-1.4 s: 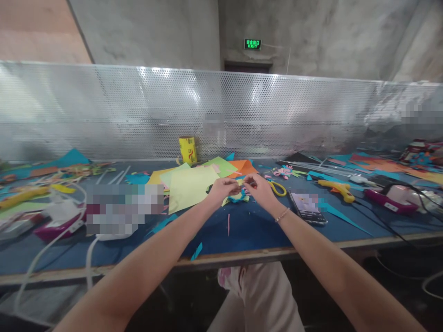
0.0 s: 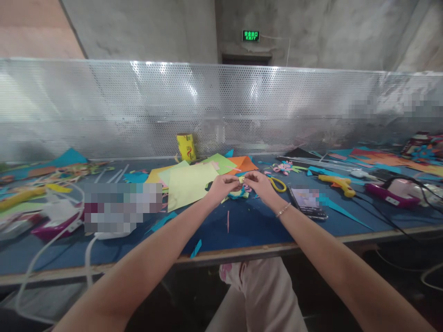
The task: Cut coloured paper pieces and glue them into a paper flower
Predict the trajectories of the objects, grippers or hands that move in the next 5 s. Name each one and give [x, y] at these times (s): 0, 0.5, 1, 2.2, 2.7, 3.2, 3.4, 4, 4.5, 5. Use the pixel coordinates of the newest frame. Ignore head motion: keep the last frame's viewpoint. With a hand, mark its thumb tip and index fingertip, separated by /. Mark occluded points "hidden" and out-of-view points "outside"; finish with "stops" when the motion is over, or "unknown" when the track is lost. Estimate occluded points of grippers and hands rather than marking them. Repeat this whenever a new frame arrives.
small pale yellow paper loop: [242, 180] [241, 180] [241, 180] [246, 182] [253, 178] [257, 174] [255, 176] [248, 177] stops
left hand: [243, 183]/[243, 183] [245, 183]/[243, 184] [244, 184]/[245, 185] [230, 191]/[227, 185] [232, 195]/[234, 180] [235, 189]/[239, 173] [237, 186]/[235, 171] [235, 180]/[229, 171] [236, 182]/[231, 172] [237, 182]/[233, 172]
right hand: [243, 180]/[245, 179] [242, 181]/[245, 182] [241, 182]/[245, 182] [247, 178]/[251, 178] [252, 179]/[254, 178] [255, 176]/[258, 174] [254, 176]/[256, 176] [249, 180]/[252, 177] [248, 181]/[250, 178] [246, 185]/[248, 182]

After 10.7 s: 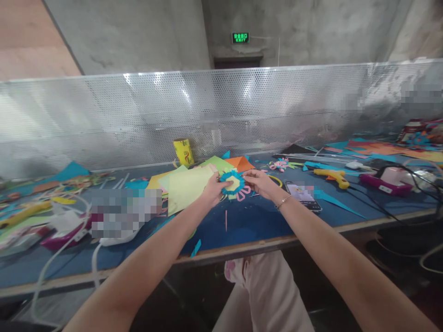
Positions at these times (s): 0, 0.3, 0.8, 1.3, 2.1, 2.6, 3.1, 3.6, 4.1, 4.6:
right hand: [243, 178]/[243, 176] [242, 179]/[244, 177] [243, 178]/[244, 176] [243, 178]/[244, 176] [246, 177]/[245, 173] [243, 179]/[243, 175] [244, 176]/[244, 176] [242, 184]/[240, 185] stops

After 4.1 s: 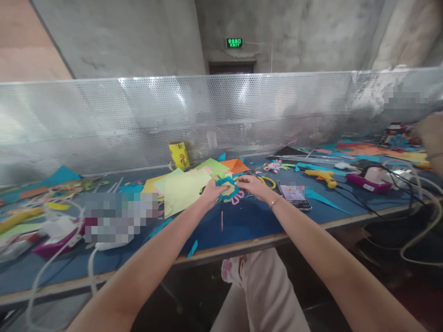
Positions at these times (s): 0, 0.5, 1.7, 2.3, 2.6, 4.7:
blue and yellow paper flower: [228, 189] [228, 188] [227, 188] [226, 188] [226, 189] [230, 199]
small pale yellow paper loop: [236, 179] [236, 178] [237, 179] [236, 179] [236, 179] [263, 174]
left hand: [231, 188]/[227, 179] [231, 188]/[227, 179] [230, 187]/[227, 178] [230, 186]/[220, 178] [229, 187]/[218, 176] [262, 180]/[265, 179]
right hand: [235, 185]/[236, 185] [235, 186]/[236, 184] [238, 183]/[237, 182] [237, 185]/[236, 183] [237, 186]/[236, 183] [345, 156]/[343, 167]

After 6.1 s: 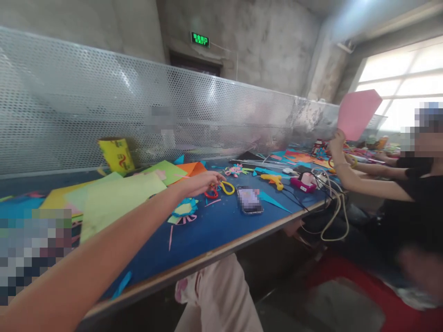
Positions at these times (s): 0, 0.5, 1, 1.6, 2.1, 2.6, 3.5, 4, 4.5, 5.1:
small pale yellow paper loop: [221, 182] [213, 199] [204, 195] [213, 208] [212, 216] [213, 214] [215, 210] [210, 201] [202, 192] [205, 193]
yellow hot glue gun: [275, 180] [274, 180] [275, 179] [243, 194] [236, 199] [237, 199] [243, 193] [262, 188] [280, 183] [280, 183]
left hand: [220, 185]/[227, 185] [218, 206]/[220, 200] [206, 195]/[206, 193] [214, 207]/[212, 199] [215, 212]/[215, 203] [216, 212]/[215, 203] [217, 207]/[213, 200] [210, 199]/[207, 192] [205, 197]/[203, 187] [190, 204]/[197, 194]

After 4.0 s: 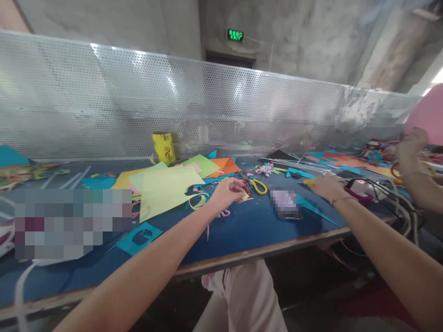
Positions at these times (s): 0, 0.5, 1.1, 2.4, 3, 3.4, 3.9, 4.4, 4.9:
blue and yellow paper flower: [220, 210] [220, 210] [218, 201] [230, 190] [230, 183] [234, 183] [234, 181] [236, 187] [237, 190]
small pale yellow paper loop: [246, 196] [238, 186] [239, 187] [247, 179] [248, 175] [247, 178] [241, 178] [241, 177] [243, 175]
yellow hot glue gun: [303, 190] [325, 187] stops
left hand: [246, 195]/[243, 187] [241, 192]/[239, 181] [225, 197]/[231, 187] [235, 188]/[233, 182] [235, 185]/[233, 179] [237, 189]/[235, 182] [234, 187]/[232, 181] [236, 184]/[233, 181] [238, 184]/[233, 181]

